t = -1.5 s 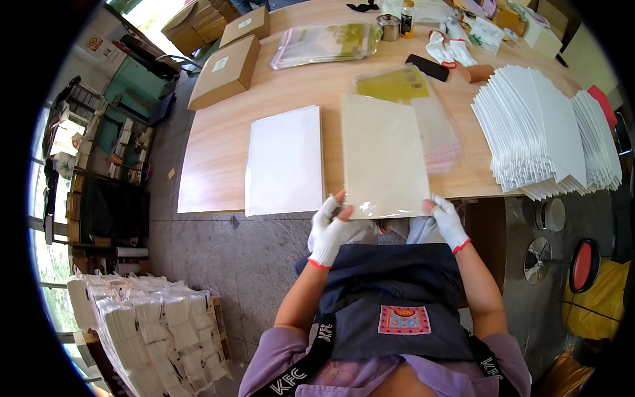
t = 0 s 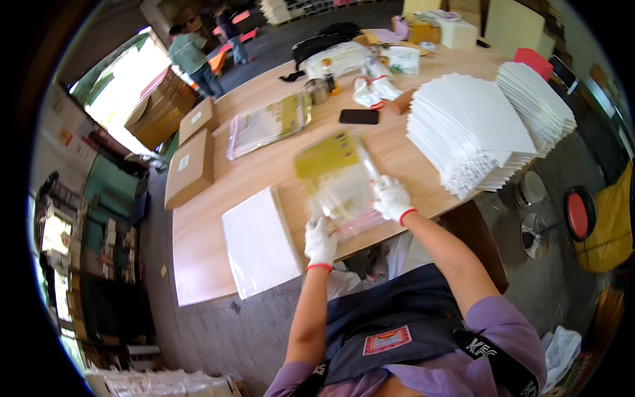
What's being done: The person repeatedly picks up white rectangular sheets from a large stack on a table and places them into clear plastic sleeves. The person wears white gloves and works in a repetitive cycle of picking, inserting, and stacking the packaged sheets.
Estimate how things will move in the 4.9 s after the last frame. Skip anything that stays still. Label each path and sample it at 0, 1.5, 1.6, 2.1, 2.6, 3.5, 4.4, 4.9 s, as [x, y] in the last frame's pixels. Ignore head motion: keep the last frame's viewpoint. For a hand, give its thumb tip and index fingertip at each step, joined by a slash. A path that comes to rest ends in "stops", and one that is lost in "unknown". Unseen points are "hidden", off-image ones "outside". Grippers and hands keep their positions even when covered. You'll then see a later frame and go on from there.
white rectangular sheet: [488, 111] [452, 178] [422, 235] [405, 237] [400, 237] [352, 208] [355, 213] [348, 215]
clear plastic sleeve with yellow header: [335, 177] [335, 192] [327, 185] [331, 185] [332, 188] [344, 200] [347, 205] [343, 205]
left hand: [335, 233]/[327, 220] [336, 229]/[336, 222] [337, 226]/[339, 219] [329, 231]/[334, 223] [330, 237]/[335, 220] [379, 263]/[381, 258] [346, 280]/[343, 279] [339, 272]/[337, 268]
right hand: [371, 203]/[373, 184] [517, 197]/[506, 184] [490, 226]/[477, 213] [453, 249]/[446, 240] [445, 256]/[437, 246] [393, 249]/[382, 247] [482, 245]/[484, 244] [400, 239]/[406, 234]

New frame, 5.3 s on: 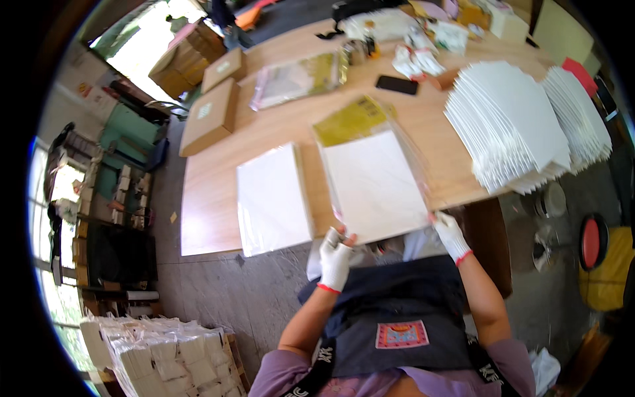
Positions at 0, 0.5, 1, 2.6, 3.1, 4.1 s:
white rectangular sheet: [375, 186] [272, 182] [277, 196] stops
white rectangular sheet: [528, 111] [528, 111] [528, 111] [445, 240] [439, 213] [438, 215]
clear plastic sleeve with yellow header: [370, 174] [272, 182] [277, 196] stops
left hand: [354, 235]/[350, 228] [249, 241]/[243, 230] [253, 245]/[241, 234] [382, 187]/[378, 175] [360, 178]/[364, 174] [363, 189]/[373, 178]
right hand: [431, 217]/[434, 223] [323, 220]/[328, 224] [400, 213]/[402, 216] [493, 251]/[476, 245] [481, 237]/[469, 227] [472, 245]/[466, 237]

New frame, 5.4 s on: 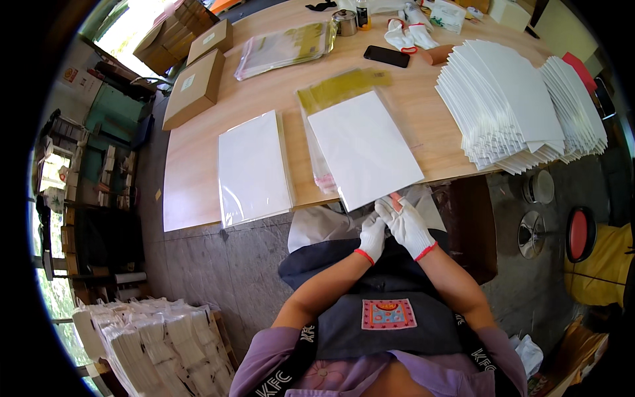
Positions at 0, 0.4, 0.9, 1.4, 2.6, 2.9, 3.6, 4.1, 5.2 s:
white rectangular sheet: [364, 149] [360, 144] [361, 148] [361, 146] [255, 165] stops
white rectangular sheet: [518, 94] [518, 94] [518, 94] [518, 94] [518, 94] [518, 94] [522, 92] [475, 170] [426, 190]
clear plastic sleeve with yellow header: [358, 138] [354, 136] [356, 137] [356, 136] [255, 165] stops
left hand: [384, 214]/[386, 210] [345, 211]/[348, 211] [338, 213]/[340, 215] [340, 213]/[342, 208] [231, 221]/[224, 210] [229, 221]/[224, 212] [348, 171]/[351, 155] [357, 152]/[358, 145] [350, 153]/[339, 148]
right hand: [400, 201]/[390, 196] [361, 213]/[362, 208] [464, 188]/[462, 193] [414, 203]/[413, 189] [292, 196]/[304, 199] [439, 160]/[429, 157] [539, 137]/[536, 141] [522, 208]/[515, 198] [459, 226]/[452, 220]

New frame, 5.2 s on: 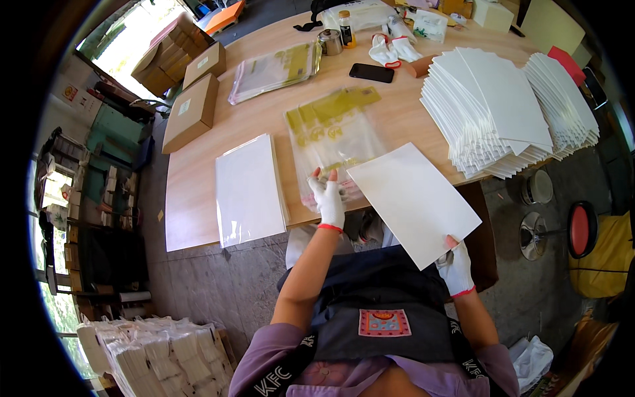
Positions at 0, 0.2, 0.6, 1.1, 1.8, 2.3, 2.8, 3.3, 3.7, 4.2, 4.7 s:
white rectangular sheet: [415, 202] [417, 203] [402, 205] [360, 167] [353, 167] [353, 172] [347, 175] [269, 172] [246, 194] [250, 189] [247, 188]
clear plastic sleeve with yellow header: [334, 143] [335, 144] [337, 145] [354, 157] [347, 158] [348, 162] [342, 163] [269, 172] [246, 194] [250, 189] [247, 188]
left hand: [339, 172]/[328, 167] [351, 173]/[354, 181] [360, 186]/[364, 178] [377, 227]/[379, 223] [337, 229]/[344, 233] [337, 237]/[339, 229] [325, 222]/[321, 219] [246, 234]/[241, 224] [234, 244]/[223, 230] [241, 244]/[232, 226] [251, 222]/[239, 195]
right hand: [450, 235]/[443, 230] [452, 234]/[445, 230] [441, 240]/[432, 236] [394, 216]/[387, 212] [369, 227]/[371, 226] [429, 226]/[432, 213] [412, 196]/[418, 202] [336, 207]/[335, 207] [284, 235]/[302, 220] [315, 223]/[321, 211] [507, 142]/[514, 137]

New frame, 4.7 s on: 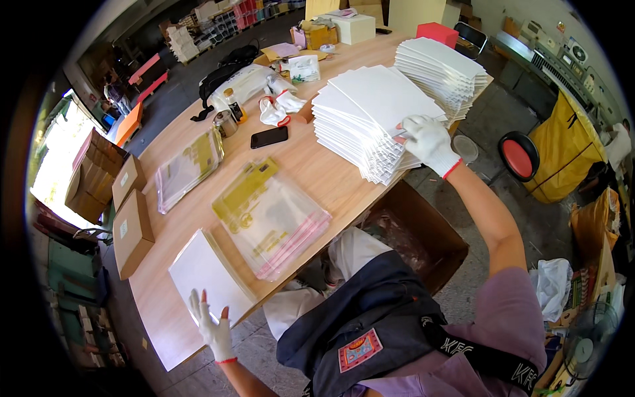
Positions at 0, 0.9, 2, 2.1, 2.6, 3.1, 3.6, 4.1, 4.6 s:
white rectangular sheet: [383, 97] [402, 116] [342, 240] [340, 241] [335, 247] [284, 232] [282, 232] [283, 236] [278, 237]
clear plastic sleeve with yellow header: [270, 217] [267, 212] [259, 212] [258, 211] [264, 220] [273, 227] stops
left hand: [226, 312]/[204, 292] [281, 249]/[277, 238] [268, 248]/[273, 241] [267, 251]/[272, 241] [303, 248]/[287, 244] [334, 269]/[334, 264] [303, 291]/[310, 293] [297, 301]/[294, 299] [285, 291]/[281, 290]
right hand: [402, 136]/[407, 128] [443, 130]/[438, 131] [393, 246]/[385, 240] [391, 246]/[383, 241] [389, 256]/[381, 253] [334, 256]/[324, 255] [313, 292]/[313, 286] [427, 237]/[427, 233] [339, 239]/[343, 234]

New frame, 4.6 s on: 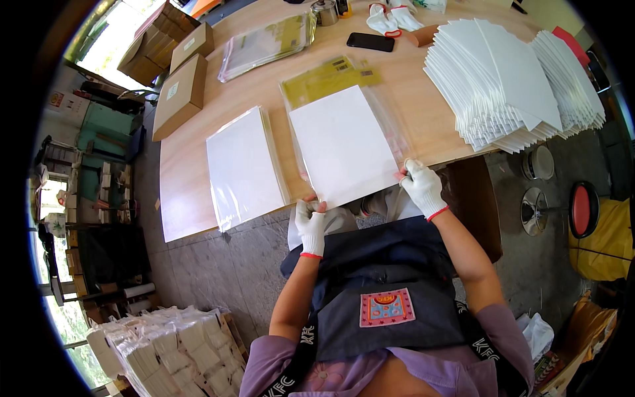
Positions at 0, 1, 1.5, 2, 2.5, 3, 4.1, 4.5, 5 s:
white rectangular sheet: [343, 146] [246, 164] stops
white rectangular sheet: [516, 72] [516, 72] [523, 75] [528, 83] [435, 183] [417, 185] [399, 193] [354, 138] [351, 136]
clear plastic sleeve with yellow header: [338, 135] [246, 164] stops
left hand: [322, 203]/[318, 200] [229, 220]/[220, 211] [241, 213]/[231, 198] [351, 171]/[350, 156] [335, 159]/[338, 150] [335, 153]/[340, 148] [367, 177]/[359, 164] [378, 196]/[383, 192] [337, 206]/[343, 210]
right hand: [403, 177]/[409, 174] [302, 187]/[304, 191] [552, 130]/[545, 131] [562, 132]/[559, 129] [498, 196]/[487, 182] [464, 207]/[457, 203] [448, 221]/[439, 218] [397, 187]/[386, 183] [347, 209]/[349, 202]

